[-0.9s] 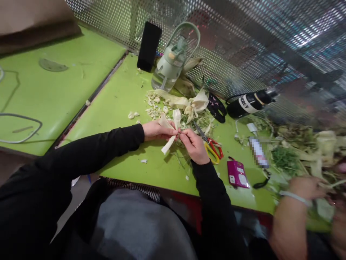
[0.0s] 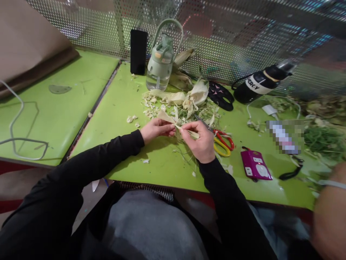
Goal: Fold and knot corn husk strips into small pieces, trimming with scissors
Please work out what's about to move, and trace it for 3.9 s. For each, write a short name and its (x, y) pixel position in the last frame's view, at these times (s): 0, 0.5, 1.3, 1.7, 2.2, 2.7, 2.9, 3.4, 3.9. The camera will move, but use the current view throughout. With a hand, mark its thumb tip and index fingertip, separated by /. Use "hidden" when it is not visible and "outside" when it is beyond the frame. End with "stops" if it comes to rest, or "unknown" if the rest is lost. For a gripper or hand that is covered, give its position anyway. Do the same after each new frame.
knotted corn husk strips: (176, 126) (177, 126) (183, 133) (179, 130) (177, 126) (175, 125) (176, 125) (176, 126) (173, 126)
left hand: (176, 127)/(175, 129) (176, 129)/(178, 129) (186, 134)/(180, 136) (178, 133)/(176, 131) (177, 123)/(176, 124) (173, 130)/(175, 132) (175, 131)/(175, 133) (174, 129)/(174, 128) (171, 128)/(172, 125)

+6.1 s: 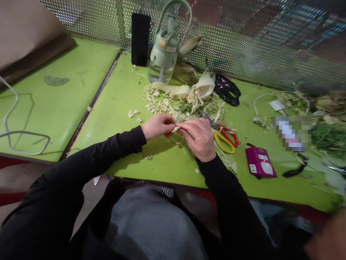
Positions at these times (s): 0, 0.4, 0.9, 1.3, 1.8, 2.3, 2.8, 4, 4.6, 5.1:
knotted corn husk strips: (176, 127) (178, 120) (182, 128) (178, 128) (177, 129) stops
left hand: (175, 127)/(174, 129) (182, 129)/(180, 130) (180, 130)/(177, 136) (176, 127)/(178, 133) (178, 134)/(179, 134) (177, 134)/(178, 134) (177, 135)/(180, 134) (177, 139)/(176, 136) (179, 137)/(179, 134) (179, 139)/(181, 136)
right hand: (179, 128)/(176, 125) (180, 126)/(178, 117) (182, 125)/(178, 123) (179, 128)/(177, 125) (181, 130)/(178, 132) (179, 133)/(178, 134) (181, 133)/(179, 135) (182, 131)/(181, 134) (183, 133)/(182, 136) (185, 133)/(182, 136)

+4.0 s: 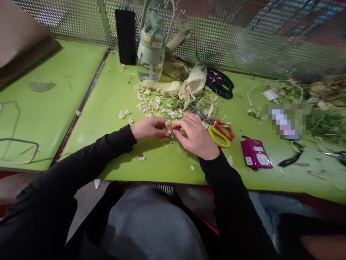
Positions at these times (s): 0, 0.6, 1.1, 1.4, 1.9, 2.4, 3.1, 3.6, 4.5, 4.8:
knotted corn husk strips: (170, 127) (170, 128) (169, 129) (168, 127) (170, 126) (170, 119) (172, 113) (173, 116) (177, 124) (171, 127)
left hand: (170, 136)/(169, 134) (171, 135)/(172, 132) (171, 137)/(173, 133) (172, 135)/(173, 131) (171, 133)/(172, 129) (171, 118)/(170, 116) (173, 118)/(169, 110) (173, 122)/(171, 114) (177, 131)/(174, 129) (177, 138)/(170, 136)
right hand: (174, 129)/(173, 131) (175, 130)/(174, 133) (177, 130)/(174, 133) (175, 130)/(174, 131) (175, 128)/(174, 128) (172, 122)/(173, 126) (169, 124)/(172, 129) (175, 119)/(177, 120) (179, 119)/(179, 122) (171, 125)/(173, 124)

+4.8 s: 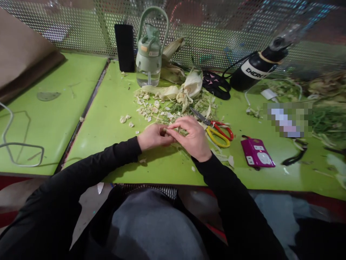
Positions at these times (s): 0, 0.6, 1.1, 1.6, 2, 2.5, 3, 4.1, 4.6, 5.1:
knotted corn husk strips: (170, 130) (174, 138) (169, 121) (169, 123) (169, 122) (171, 123) (172, 126) (170, 126) stops
left hand: (176, 140)/(170, 139) (182, 143)/(171, 148) (168, 120)/(172, 123) (169, 125)/(169, 122) (168, 123)/(169, 122) (174, 126)/(172, 126) (175, 133)/(173, 138) (175, 128)/(171, 127) (173, 127)/(170, 126) (171, 126)/(171, 127)
right hand: (169, 128)/(172, 127) (175, 126)/(174, 125) (166, 128)/(168, 131) (169, 129)/(173, 136) (168, 132)/(173, 140) (176, 123)/(178, 125) (171, 126)/(173, 125) (174, 126)/(176, 126) (173, 128)/(175, 130) (177, 125)/(178, 127)

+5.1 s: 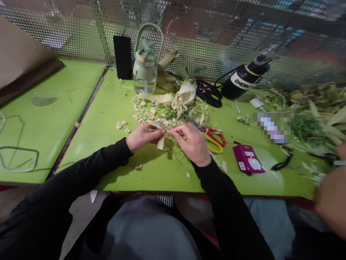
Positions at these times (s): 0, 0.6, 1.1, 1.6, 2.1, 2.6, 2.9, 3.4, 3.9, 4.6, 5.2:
knotted corn husk strips: (163, 133) (167, 129) (168, 129) (164, 134) (166, 134) (168, 131) (168, 132) (167, 135) (167, 131) (168, 139) (167, 129)
left hand: (166, 131)/(166, 132) (166, 131)/(165, 126) (167, 134)/(171, 125) (166, 133)/(170, 132) (169, 135)/(170, 128) (170, 136)/(165, 127) (169, 133)/(164, 128) (169, 133)/(168, 135) (169, 132)/(167, 130) (171, 139)/(170, 142) (168, 133)/(173, 127)
right hand: (172, 130)/(173, 133) (164, 135)/(169, 134) (170, 133)/(168, 134) (169, 134)/(169, 140) (166, 141)/(169, 149) (170, 133)/(170, 137) (174, 133)/(173, 138) (172, 134)/(171, 136) (173, 133)/(172, 136) (178, 138)/(184, 149) (167, 135)/(170, 139)

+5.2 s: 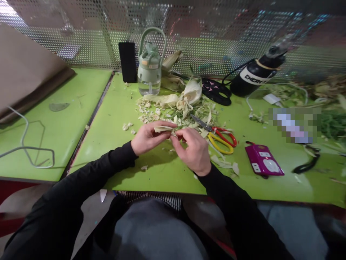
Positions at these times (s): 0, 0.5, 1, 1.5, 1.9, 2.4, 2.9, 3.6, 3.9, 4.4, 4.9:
knotted corn husk strips: (172, 130) (173, 136) (174, 133) (171, 132) (172, 131) (171, 129) (177, 135) (180, 135) (182, 136) (176, 132) (179, 132)
left hand: (172, 135)/(177, 128) (171, 137)/(175, 134) (172, 129)/(170, 128) (170, 130)/(167, 128) (173, 134)/(171, 129) (172, 134)/(172, 128) (174, 143)/(168, 136) (176, 139)/(176, 148) (176, 141)/(179, 147) (168, 134)/(169, 138) (170, 137)/(171, 138)
right hand: (172, 137)/(175, 140) (173, 144)/(176, 152) (180, 131)/(180, 125) (172, 134)/(175, 134) (177, 130)/(177, 134) (172, 132)/(174, 133) (173, 131)/(173, 133) (180, 129)/(175, 132) (185, 129)/(179, 132) (175, 135)/(174, 128) (177, 131)/(178, 132)

